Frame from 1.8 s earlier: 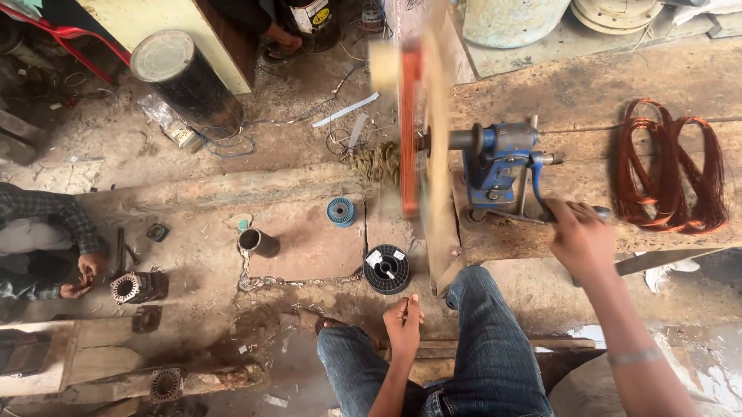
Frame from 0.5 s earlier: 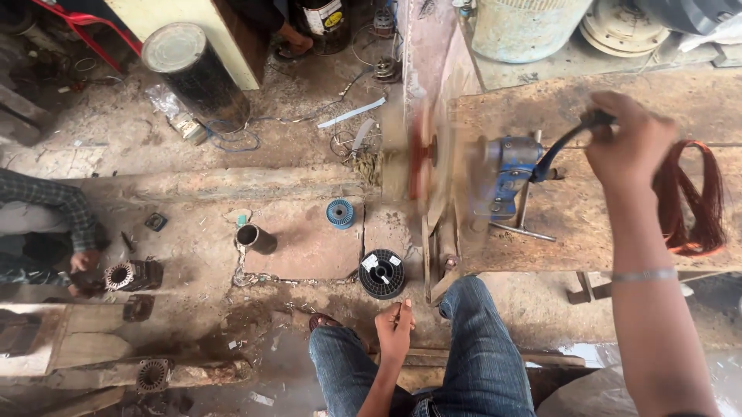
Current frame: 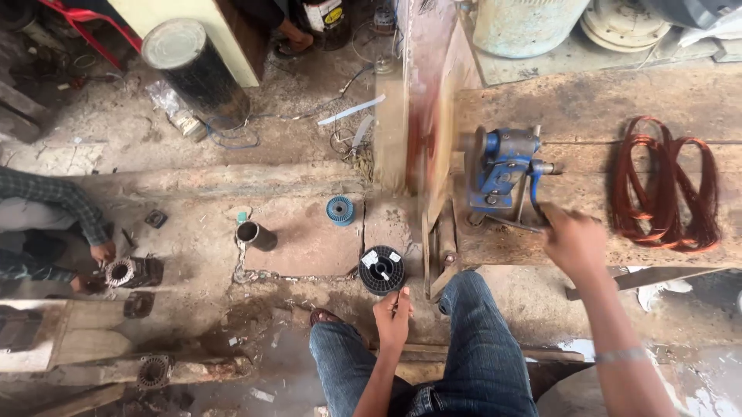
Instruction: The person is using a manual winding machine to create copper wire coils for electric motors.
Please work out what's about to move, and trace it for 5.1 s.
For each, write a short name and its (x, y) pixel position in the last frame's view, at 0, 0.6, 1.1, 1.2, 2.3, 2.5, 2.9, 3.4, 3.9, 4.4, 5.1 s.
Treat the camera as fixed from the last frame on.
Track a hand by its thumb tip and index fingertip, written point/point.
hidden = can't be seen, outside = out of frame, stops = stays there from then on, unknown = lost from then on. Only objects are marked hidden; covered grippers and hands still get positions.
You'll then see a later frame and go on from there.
blue crank with black handle: (550, 218) (544, 126) (592, 194) (602, 137) (581, 95) (548, 141) (580, 209) (548, 133) (601, 166) (551, 136) (588, 184)
copper wire coil: (417, 139) (408, 136) (411, 129) (414, 133) (415, 117) (411, 134) (407, 136) (409, 126) (411, 134) (410, 132) (417, 149)
left hand: (406, 289)/(410, 307) (407, 288)/(411, 305) (412, 292)/(416, 309) (410, 295)/(414, 312) (411, 297)/(416, 314) (412, 296)/(417, 313) (411, 297)/(417, 314) (414, 294)/(419, 311) (410, 291)/(418, 307) (408, 267)/(403, 293) (416, 236)/(425, 238)
right hand: (553, 222)/(543, 204) (546, 130)/(540, 119) (583, 196)/(571, 181) (585, 122)/(596, 109) (555, 111)/(570, 85) (529, 169)/(540, 128) (568, 209)/(568, 206) (530, 165)/(536, 127) (594, 178)/(594, 177) (541, 145)/(537, 132) (541, 212)/(537, 193)

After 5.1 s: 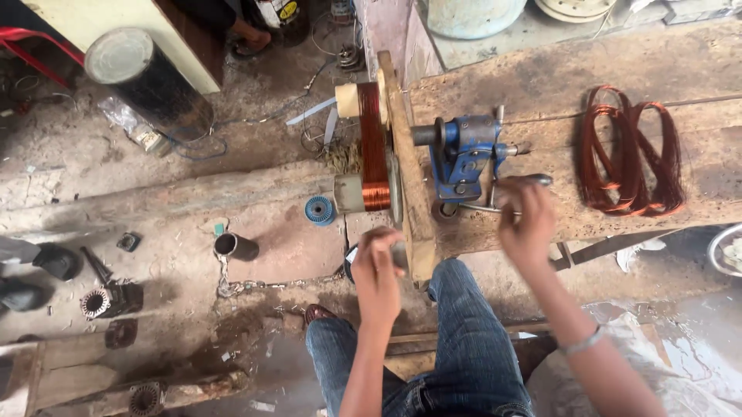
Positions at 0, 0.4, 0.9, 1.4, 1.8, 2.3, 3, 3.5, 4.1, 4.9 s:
copper wire coil: (372, 148) (372, 141) (376, 141) (369, 133) (363, 140) hidden hidden hidden (362, 150) (362, 150)
left hand: (382, 239)/(393, 239) (374, 223)/(337, 188) (370, 260)/(384, 263) (374, 197)/(376, 155) (375, 163)/(373, 148) (328, 144)/(330, 121) (322, 161)/(324, 131) (334, 162)/(326, 127) (382, 266)/(380, 242) (382, 352)/(384, 344)
right hand: (507, 197)/(501, 179) (427, 218)/(406, 178) (445, 186)/(436, 174) (436, 186)/(433, 181) (307, 326)/(290, 304) (351, 151)/(348, 128) (326, 169)/(347, 167) (342, 157)/(359, 163) (535, 332)/(510, 338) (448, 346)/(439, 339)

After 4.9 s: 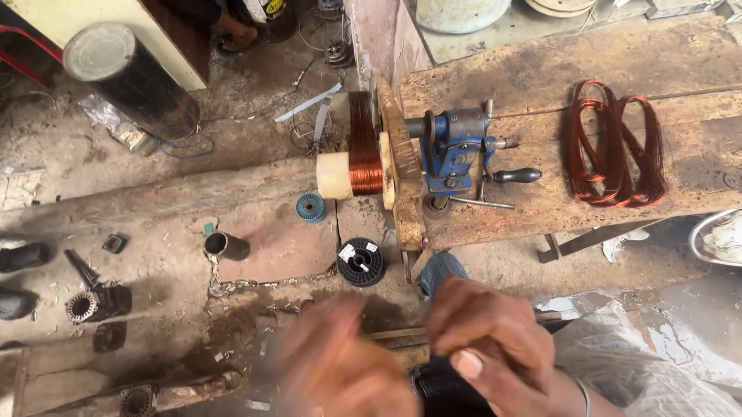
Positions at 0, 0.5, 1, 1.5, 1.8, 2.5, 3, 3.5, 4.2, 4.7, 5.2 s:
wooden winding frame with two pegs: (399, 148) (399, 148) (402, 138) (398, 117) (399, 112) (393, 108) (386, 92) (387, 103) (399, 124) stops
copper wire coil: (364, 148) (364, 148) (364, 148) (359, 127) (357, 122) (340, 125) (338, 136) (329, 146) (421, 280) (423, 290) (420, 283)
left hand: (383, 351)/(384, 343) (365, 203)/(374, 200) (327, 119)/(333, 113) (311, 44)/(323, 77) (315, 46)/(324, 88) (294, 34)/(337, 77) (359, 73)/(346, 79) (359, 78)/(331, 94) (410, 243)/(405, 259) (416, 293)/(416, 286) (412, 282)/(412, 274)
right hand: (458, 345)/(449, 338) (435, 171)/(433, 173) (383, 233)/(396, 226) (350, 213)/(373, 151) (353, 202)/(367, 149) (382, 191)/(368, 183) (364, 159)/(339, 152) (344, 170)/(337, 170) (432, 279)/(425, 282) (431, 287)/(426, 281) (426, 270)/(429, 272)

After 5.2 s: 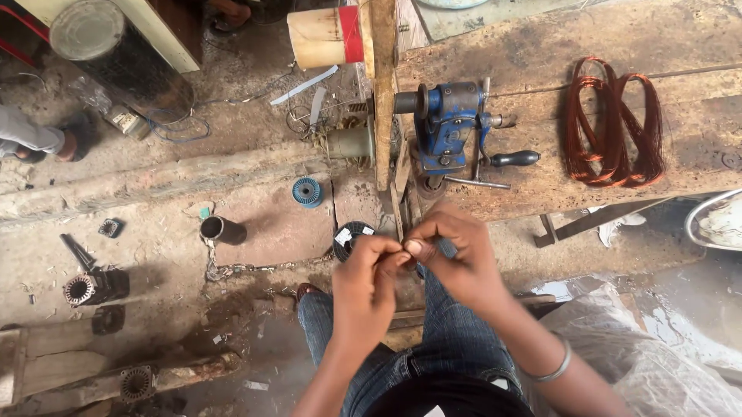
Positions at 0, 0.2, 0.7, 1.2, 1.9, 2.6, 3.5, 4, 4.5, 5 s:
blue crank with black handle: (509, 159) (509, 159) (509, 159) (509, 159) (509, 159) (509, 159) (518, 173) (502, 152) (535, 40) (490, 112)
wooden winding frame with two pegs: (383, 95) (383, 95) (383, 95) (383, 95) (383, 95) (383, 95) (377, 102) (380, 105) (379, 103) (380, 112)
copper wire coil: (406, 261) (419, 296) (423, 275) (415, 273) (395, 302) (448, 148) (573, 128) stops
copper wire coil: hidden hidden hidden hidden hidden hidden hidden hidden (352, 98) (352, 129)
left hand: (398, 260)/(397, 251) (397, 263)/(402, 252) (395, 257)/(407, 246) (390, 268)/(401, 260) (388, 268)/(388, 272) (293, 227)/(313, 196) (349, 217)/(362, 226) (376, 274)/(388, 285) (378, 277)/(386, 293) (376, 282)/(385, 297)
right hand: (412, 247)/(415, 249) (419, 243)/(422, 244) (430, 232)/(424, 227) (420, 247)/(421, 247) (411, 265)/(419, 274) (577, 258)/(569, 252) (481, 158)/(489, 133) (504, 149)/(490, 123) outside (485, 114)/(483, 99)

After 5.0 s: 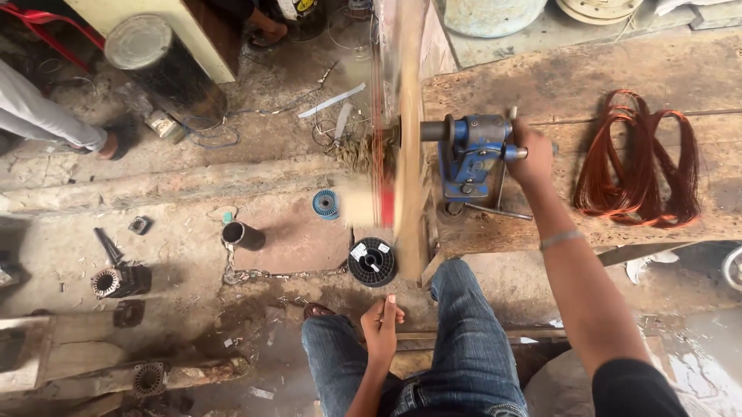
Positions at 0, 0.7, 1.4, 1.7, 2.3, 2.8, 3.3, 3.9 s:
blue crank with black handle: (518, 137) (562, 121) (530, 209) (574, 133) (521, 188) (554, 87) (538, 213) (521, 120)
right hand: (512, 139)/(512, 124) (593, 57)/(585, 73) (536, 224)/(522, 192) (589, 127)/(579, 115) (523, 199)/(517, 182) (568, 86)/(561, 77) (541, 213)/(526, 195) (525, 122)/(519, 106)

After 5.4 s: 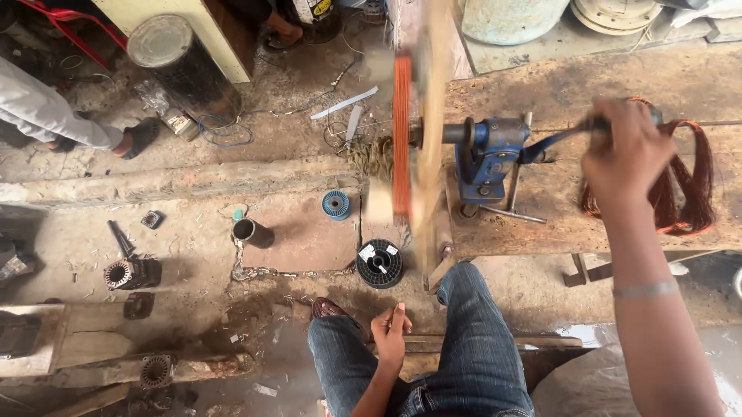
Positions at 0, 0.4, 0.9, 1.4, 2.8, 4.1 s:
blue crank with black handle: (589, 125) (531, 175) (594, 124) (530, 192) (581, 105) (528, 185)
left hand: (401, 306)/(407, 326) (398, 302)/(404, 321) (402, 306)/(406, 325) (401, 295)/(401, 317) (404, 292)/(410, 312) (398, 286)/(403, 305)
right hand: (612, 122)/(596, 114) (529, 169)/(530, 156) (618, 124)/(598, 114) (536, 198)/(531, 182) (605, 108)/(588, 90) (532, 193)/(531, 180)

